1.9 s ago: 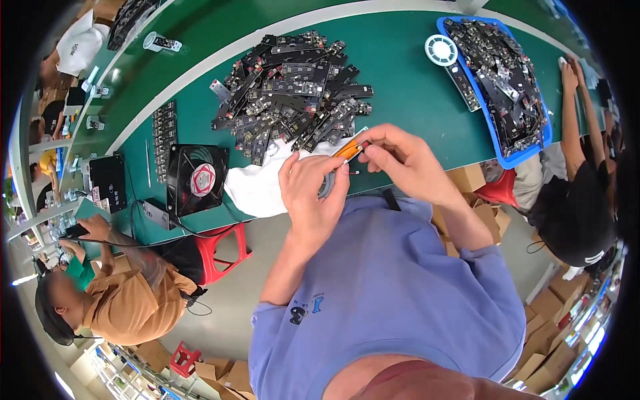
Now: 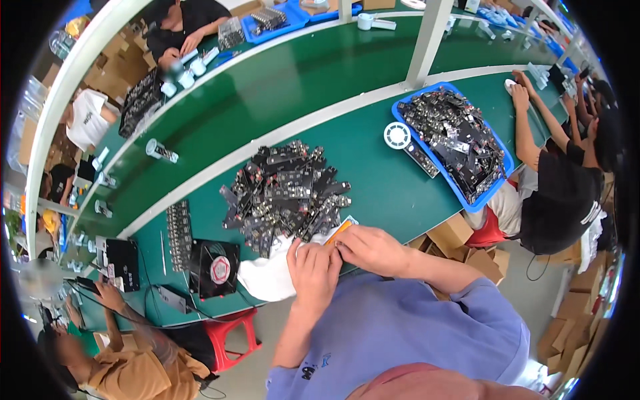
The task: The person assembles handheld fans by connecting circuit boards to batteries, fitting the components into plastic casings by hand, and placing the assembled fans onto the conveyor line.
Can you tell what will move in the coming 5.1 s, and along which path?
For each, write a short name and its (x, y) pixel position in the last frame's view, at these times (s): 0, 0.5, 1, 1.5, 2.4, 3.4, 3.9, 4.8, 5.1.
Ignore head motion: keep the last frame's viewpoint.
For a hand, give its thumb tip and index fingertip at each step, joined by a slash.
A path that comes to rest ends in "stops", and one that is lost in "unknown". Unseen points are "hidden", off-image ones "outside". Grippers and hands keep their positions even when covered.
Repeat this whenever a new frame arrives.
light blue fan casing with orange battery: (333, 238) (322, 237) (322, 233) (319, 236) (326, 246) (333, 238) stops
black circuit board: (343, 246) hidden hidden hidden hidden (349, 237) (347, 241) (348, 240) (356, 245)
left hand: (334, 252)/(333, 247) (324, 250)/(323, 245) (320, 244)/(319, 242) (320, 247)/(318, 244) (332, 260)/(332, 253) (332, 249)/(329, 243) (335, 248)/(332, 244) stops
right hand: (342, 249)/(339, 240) (332, 251)/(332, 243) (329, 248)/(332, 238) (326, 251)/(326, 241) (346, 243)/(341, 237) stops

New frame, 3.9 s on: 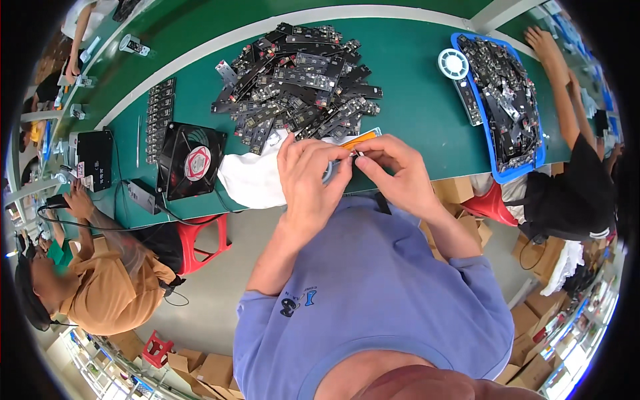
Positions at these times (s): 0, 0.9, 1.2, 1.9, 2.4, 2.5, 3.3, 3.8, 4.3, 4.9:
light blue fan casing with orange battery: (349, 145) (349, 145) (349, 145) (349, 145) (352, 152) (351, 152) (344, 149) (343, 151) (340, 154) (338, 164)
black circuit board: (362, 156) (364, 156) (372, 164) (370, 165) (374, 167) (375, 169) (363, 155) (361, 158) (360, 155) (352, 160)
left hand: (345, 161)/(344, 155) (346, 160)/(345, 154) (347, 162)/(349, 156) (350, 163)/(350, 157) (342, 162)/(343, 151) (340, 164)/(342, 153) (328, 173)/(336, 160) (331, 170)/(336, 151) (331, 178)/(335, 162) (333, 175)/(333, 148)
right hand: (360, 163)/(356, 148) (361, 160)/(359, 146) (360, 161)/(361, 148) (362, 162)/(360, 151) (374, 180)/(375, 156) (373, 185)/(371, 162) (373, 170)/(369, 147) (374, 170)/(366, 149) (373, 169)/(365, 146) (367, 171)/(358, 153)

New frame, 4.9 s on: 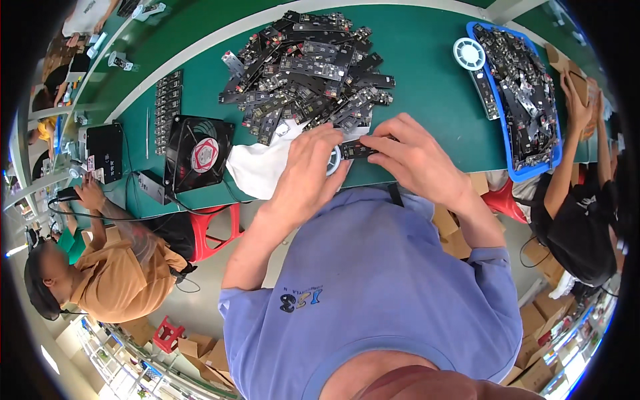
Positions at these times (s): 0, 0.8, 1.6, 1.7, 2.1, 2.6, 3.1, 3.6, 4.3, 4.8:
light blue fan casing with orange battery: (346, 153) (347, 156) outside outside outside outside stops
black circuit board: (360, 149) (356, 164) outside outside outside outside stops
left hand: (342, 163)/(341, 136) (356, 162)/(353, 147) (356, 180)/(358, 168) (355, 179)/(354, 167) (363, 182)/(361, 170) (365, 182)/(358, 163) (393, 223)/(388, 199) (405, 252)/(408, 236) (408, 292)/(409, 276) (415, 281)/(414, 260)
right hand: (376, 160)/(367, 141) (382, 155)/(368, 136) outside outside outside (275, 80)/(268, 71) (387, 201)/(376, 192) (387, 224)/(389, 219) (399, 272)/(410, 271) (402, 258)/(412, 258)

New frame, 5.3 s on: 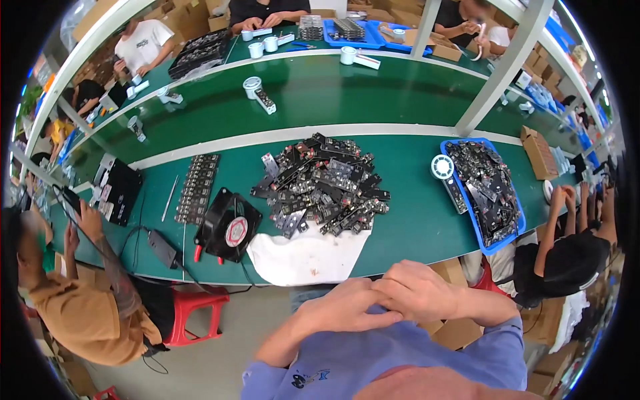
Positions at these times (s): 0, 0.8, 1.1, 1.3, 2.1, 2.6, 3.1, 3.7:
left hand: (395, 320)/(396, 309) (384, 307)/(386, 297) (377, 310)/(378, 301) (368, 307)/(381, 273) (398, 321)/(426, 298) (456, 208)/(443, 174) (432, 171)/(410, 141) (355, 256)/(336, 227)
right hand: (379, 304)/(375, 289) (380, 287)/(379, 273) (373, 290)/(380, 281) (371, 280)/(376, 264) (377, 330)/(346, 297) (379, 277)/(340, 300) (368, 251)/(326, 277) (347, 327)/(319, 315)

